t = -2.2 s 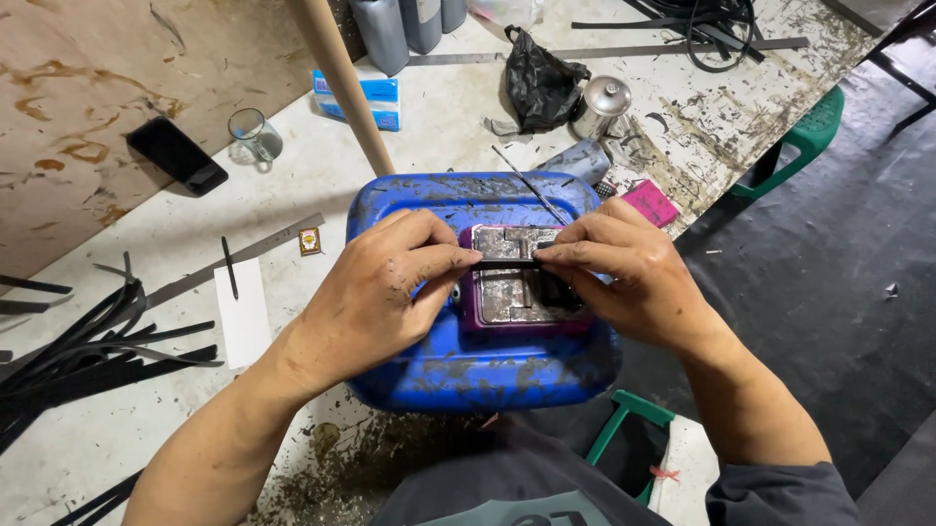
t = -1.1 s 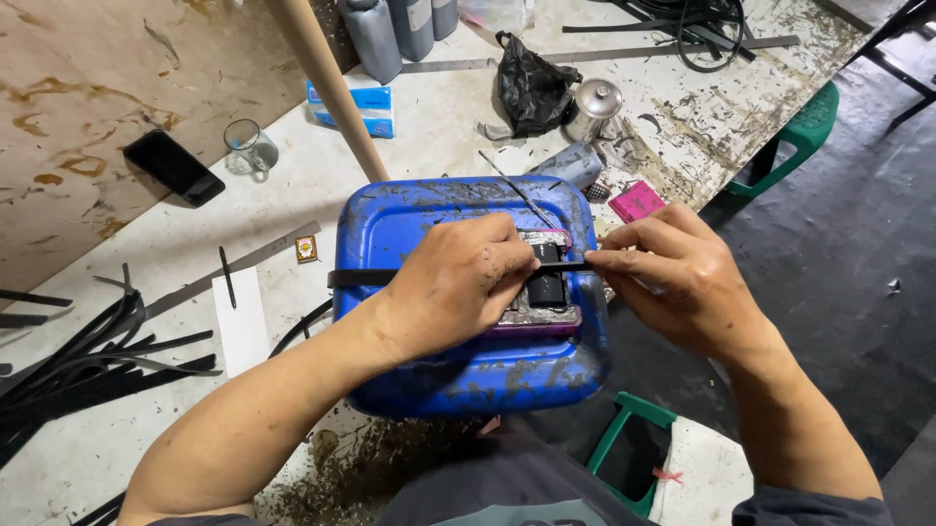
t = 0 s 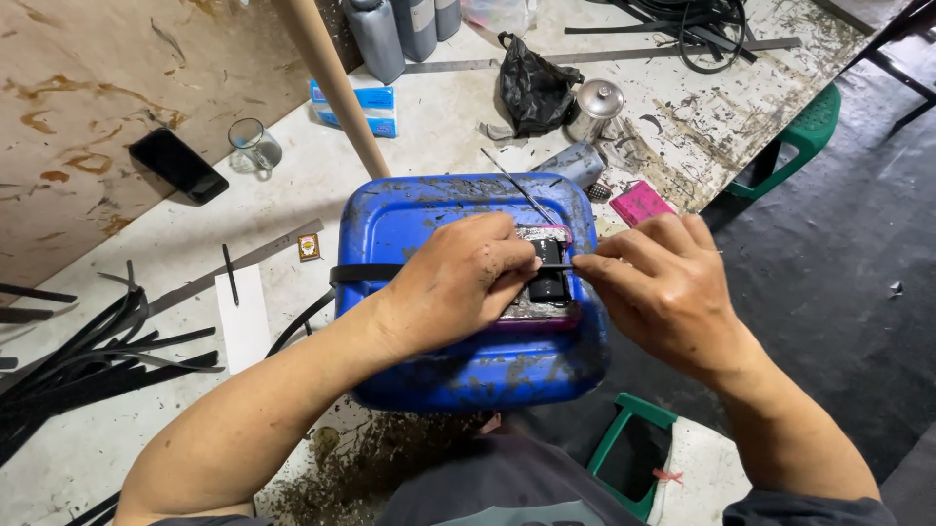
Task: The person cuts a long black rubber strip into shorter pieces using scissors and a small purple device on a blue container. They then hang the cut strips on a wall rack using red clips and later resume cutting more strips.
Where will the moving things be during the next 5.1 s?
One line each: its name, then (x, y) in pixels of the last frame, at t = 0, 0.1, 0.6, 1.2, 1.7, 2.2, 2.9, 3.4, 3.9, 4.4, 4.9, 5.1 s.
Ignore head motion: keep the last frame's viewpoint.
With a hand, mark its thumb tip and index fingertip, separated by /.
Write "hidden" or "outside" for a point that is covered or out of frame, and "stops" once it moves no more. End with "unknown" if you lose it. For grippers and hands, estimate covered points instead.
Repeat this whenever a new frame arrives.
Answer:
right hand: (590, 260)/(582, 269) (619, 261)/(613, 266) (587, 264)/(582, 262) (593, 267)/(593, 263) (577, 263)/(574, 270) (572, 260)/(567, 268) (612, 265)/(611, 269) (577, 270)/(578, 266) (566, 268)/(566, 267) (563, 270)/(560, 266) (565, 273)/(565, 267) (589, 273)/(591, 272)

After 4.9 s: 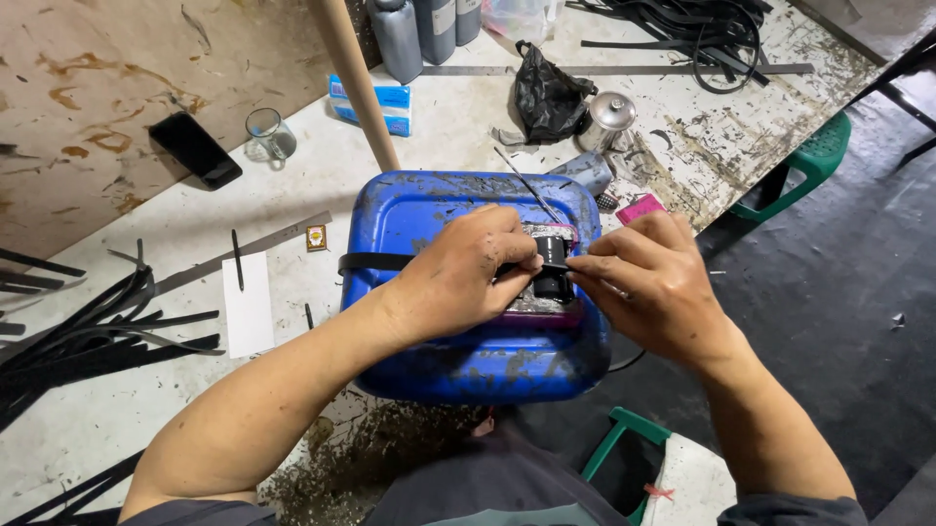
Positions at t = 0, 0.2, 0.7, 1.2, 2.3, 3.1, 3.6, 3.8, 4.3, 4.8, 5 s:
right hand: (570, 272)/(569, 266) (593, 273)/(594, 272) (583, 271)/(584, 269) (575, 271)/(577, 269) (583, 278)/(587, 272) (607, 277)/(611, 280) (615, 276)/(617, 278) (573, 271)/(575, 275) (581, 272)/(583, 273) (591, 276)/(592, 275) (576, 273)/(581, 282)

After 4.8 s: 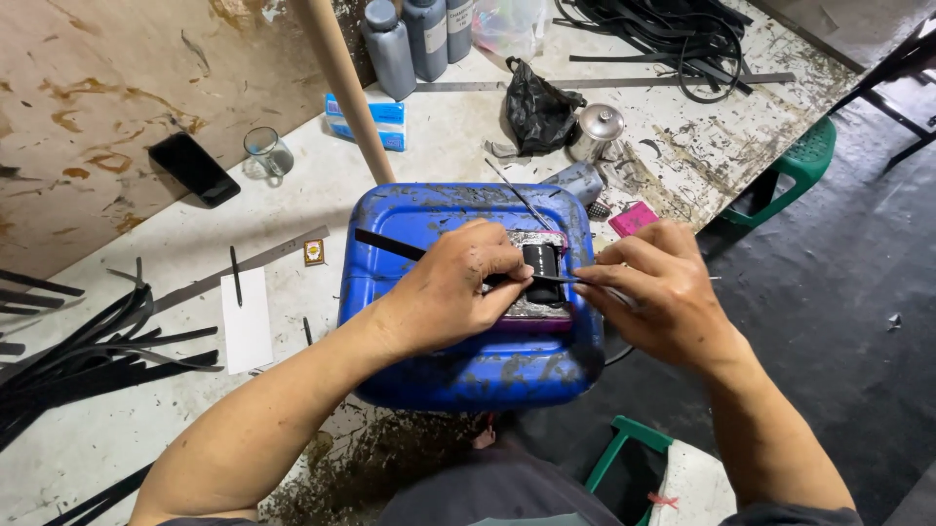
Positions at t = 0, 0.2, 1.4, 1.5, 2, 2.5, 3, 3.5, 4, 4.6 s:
long black rubber strip: (553, 279) (546, 280) (560, 280) (560, 278) (563, 278) (586, 282) (608, 283) (627, 287) (625, 308) (558, 430)
left hand: (521, 276)/(518, 288) (523, 277)/(521, 286) (514, 276)/(515, 285) (516, 275)/(517, 284) (521, 281)/(525, 287) (511, 285)/(561, 282) (518, 291)/(588, 279) (538, 282)/(607, 274) (559, 317)/(553, 319) (519, 433)/(519, 462)
right hand: (580, 280)/(582, 278) (565, 276)/(570, 285) (598, 284)/(605, 288) (596, 283)/(600, 285) (589, 278)/(596, 281) (620, 280)/(618, 285) (637, 284)/(639, 284) (654, 292)/(657, 289) (670, 319)/(675, 319) (600, 449)/(603, 444)

